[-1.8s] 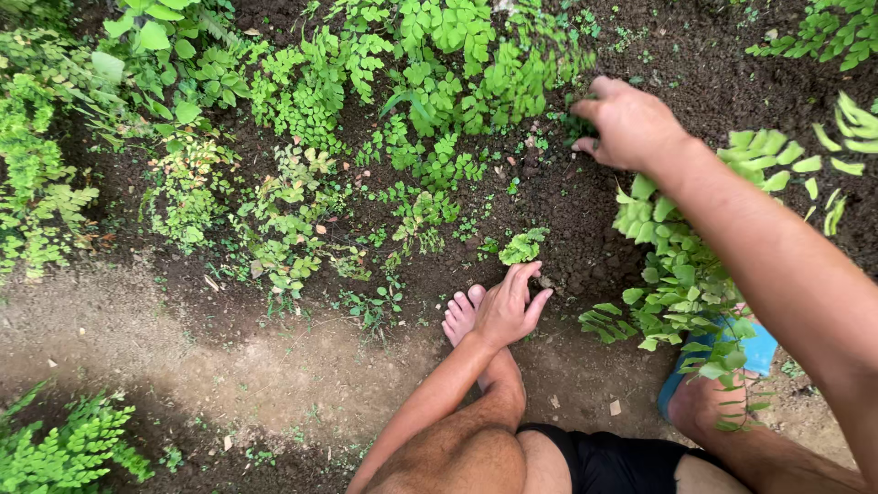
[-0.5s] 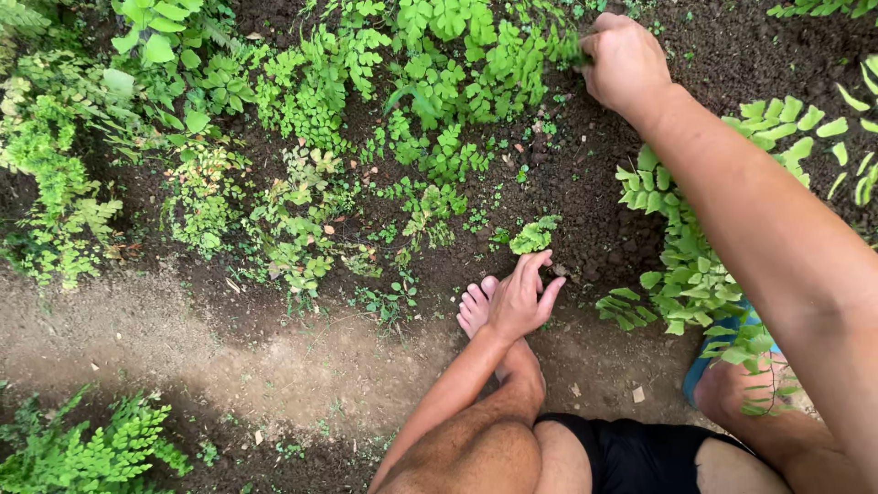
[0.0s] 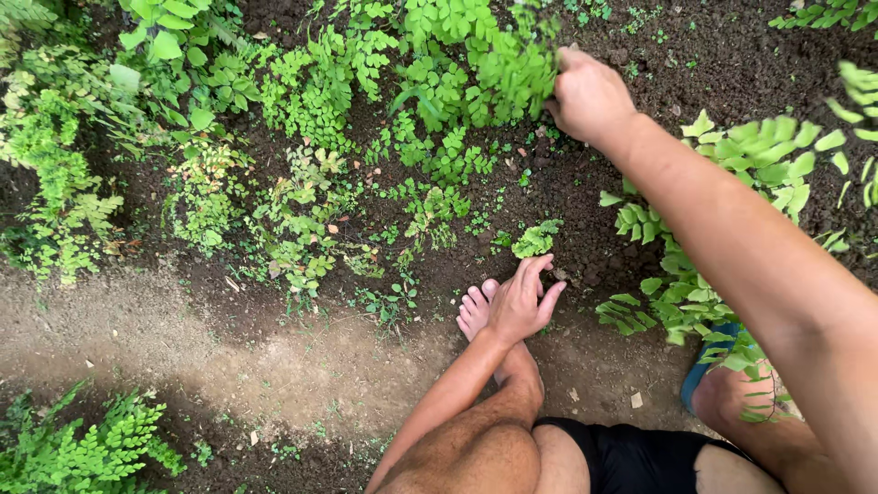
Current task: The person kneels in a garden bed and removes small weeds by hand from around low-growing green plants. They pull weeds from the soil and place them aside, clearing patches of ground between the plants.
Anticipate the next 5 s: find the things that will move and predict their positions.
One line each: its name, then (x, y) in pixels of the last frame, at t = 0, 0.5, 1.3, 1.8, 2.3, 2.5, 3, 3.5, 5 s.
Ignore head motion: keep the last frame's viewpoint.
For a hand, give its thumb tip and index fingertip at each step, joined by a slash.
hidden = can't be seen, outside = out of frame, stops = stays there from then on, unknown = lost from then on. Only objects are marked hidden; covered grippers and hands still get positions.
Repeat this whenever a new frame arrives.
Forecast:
bunch of small green weeds: hidden hidden hidden (616, 101) (573, 115) (585, 106) (620, 80) hidden hidden
right hand: (549, 107)/(557, 90) (567, 115)/(574, 101) (559, 144)/(526, 135) (613, 120)/(606, 92) (580, 123)/(572, 110) (548, 140)/(556, 126) (609, 93)/(601, 75) (577, 116)/(573, 111) (531, 110)/(532, 109)

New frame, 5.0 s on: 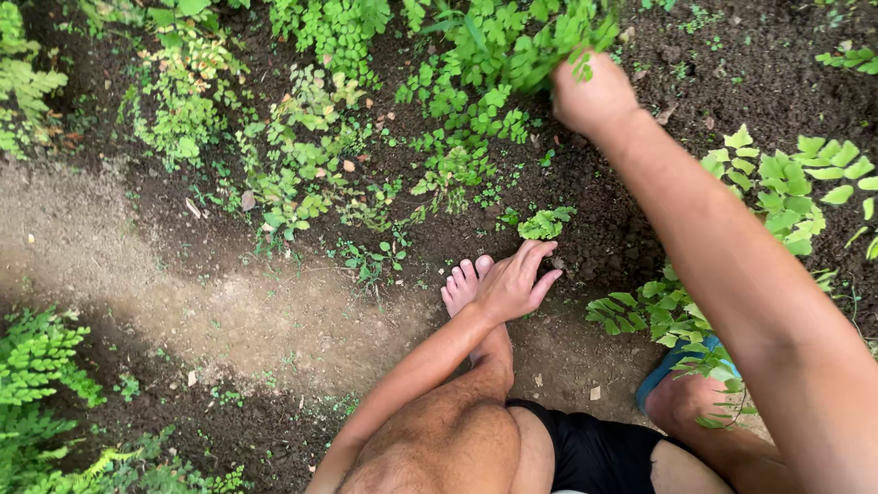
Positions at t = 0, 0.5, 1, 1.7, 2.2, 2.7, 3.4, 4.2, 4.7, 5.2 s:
bunch of small green weeds: hidden hidden (540, 156) (507, 172) (490, 172) hidden hidden (495, 211) (541, 121) (564, 113)
right hand: (566, 87)/(567, 86) (551, 129)/(543, 122) (550, 172)/(537, 146) (518, 178)/(503, 159) (505, 187)/(491, 167) (481, 180)/(476, 162) (492, 170)/(469, 148) (509, 223)/(499, 198) (536, 140)/(538, 105) (562, 119)/(554, 105)

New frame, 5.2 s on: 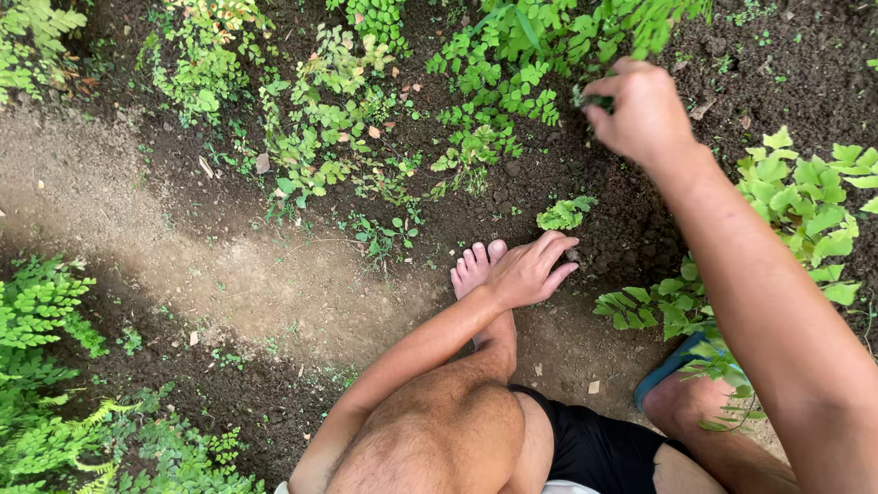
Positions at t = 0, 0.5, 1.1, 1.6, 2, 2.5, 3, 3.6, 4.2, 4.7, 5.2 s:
bunch of small green weeds: (597, 102) (627, 71) (616, 81) (607, 90) (600, 96) (428, 259) hidden hidden hidden hidden hidden
left hand: (574, 269)/(573, 242) (573, 267)/(572, 238) (576, 268)/(573, 239) (576, 268)/(574, 239) (572, 273)/(569, 243) (573, 286)/(579, 256) (566, 281)/(567, 251) (619, 138)/(643, 104) (634, 26)/outside (600, 14)/outside (603, 30)/outside
right hand: (594, 108)/(587, 93) (622, 74)/(629, 58) (625, 59)/(629, 53) (570, 56)/(573, 23) (607, 102)/(597, 90) (426, 279)/(409, 267) (521, 205)/(510, 186) outside outside outside outside

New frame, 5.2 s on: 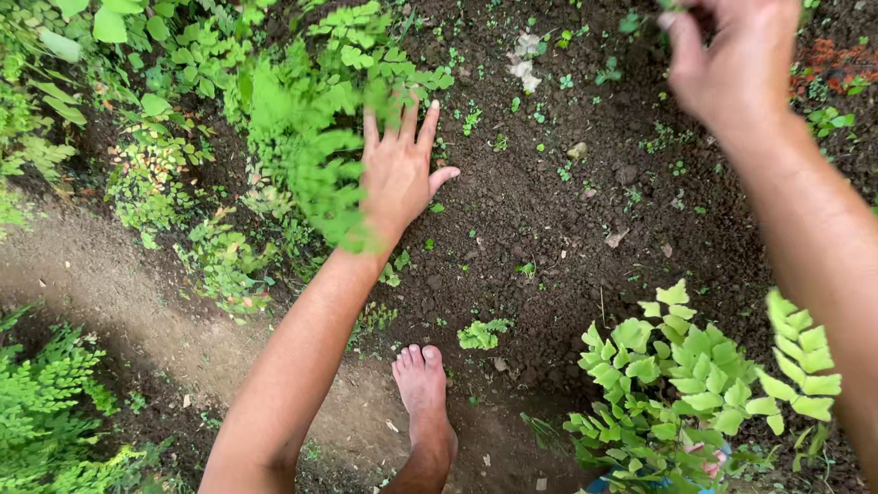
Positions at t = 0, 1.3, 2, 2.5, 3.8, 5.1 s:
bunch of weeds with grass blades: (675, 19) (531, 81) (547, 97) (534, 138) hidden (472, 97)
left hand: (459, 173)/(430, 101) (457, 163)/(428, 95) (453, 168)/(425, 100) (453, 169)/(427, 99) (453, 174)/(432, 104) (432, 192)/(409, 126)
right hand: (674, 30)/(664, 23) (524, 89)/(527, 75) (544, 126)/(549, 92) (537, 152)/(532, 128) (467, 110)/(468, 99) (471, 108)/(469, 102)

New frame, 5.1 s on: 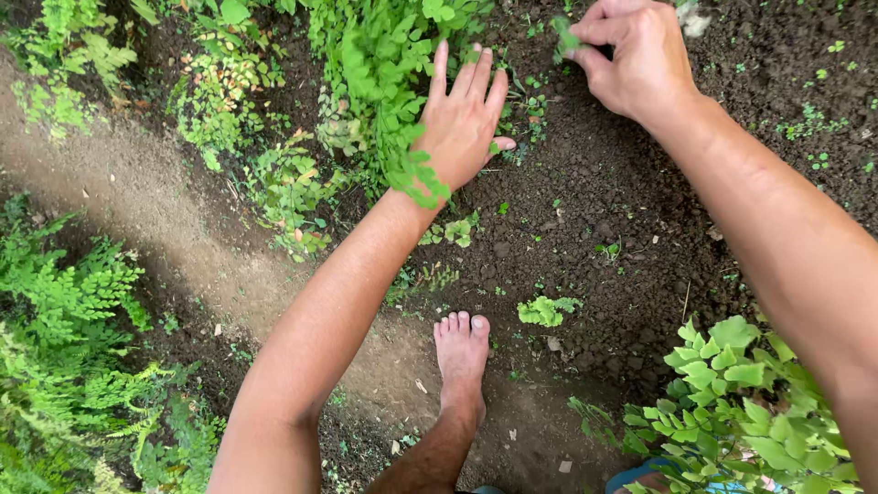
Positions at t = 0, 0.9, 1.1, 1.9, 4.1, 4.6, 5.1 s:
bunch of weeds with grass blades: (571, 40) (550, 71) (522, 108) (540, 116) hidden hidden (536, 17)
left hand: (511, 147)/(498, 68) (508, 147)/(494, 65) (496, 131)/(492, 67) (486, 114)/(496, 76) (499, 134)/(502, 76) (508, 140)/(510, 82) (510, 138)/(513, 82)
right hand: (573, 51)/(573, 43) (555, 80)/(556, 68) (535, 105)/(531, 102) (544, 124)/(537, 112) unknown

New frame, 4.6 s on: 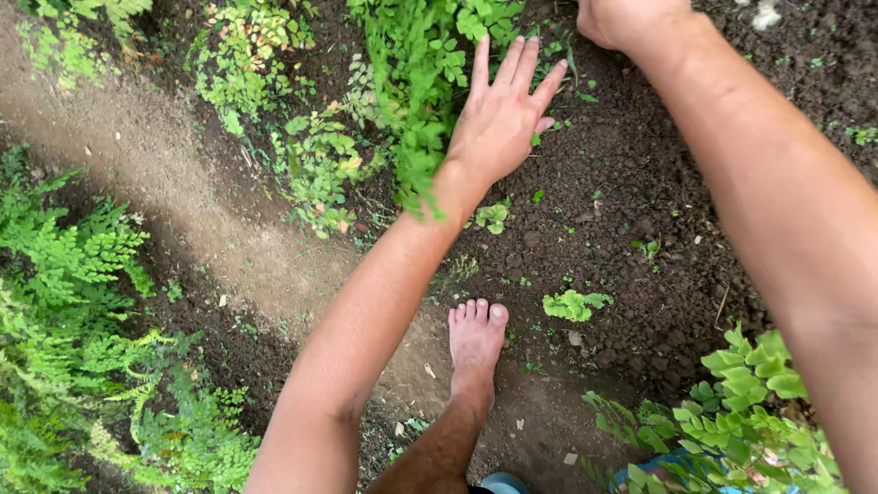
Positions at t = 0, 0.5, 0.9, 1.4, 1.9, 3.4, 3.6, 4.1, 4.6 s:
left hand: (550, 120)/(561, 57) (552, 118)/(564, 57) (558, 114)/(572, 55) (550, 114)/(567, 55) (556, 115)/(572, 54) (627, 188)/(652, 109) (626, 189)/(648, 111) (630, 186)/(650, 111) (633, 189)/(661, 110)

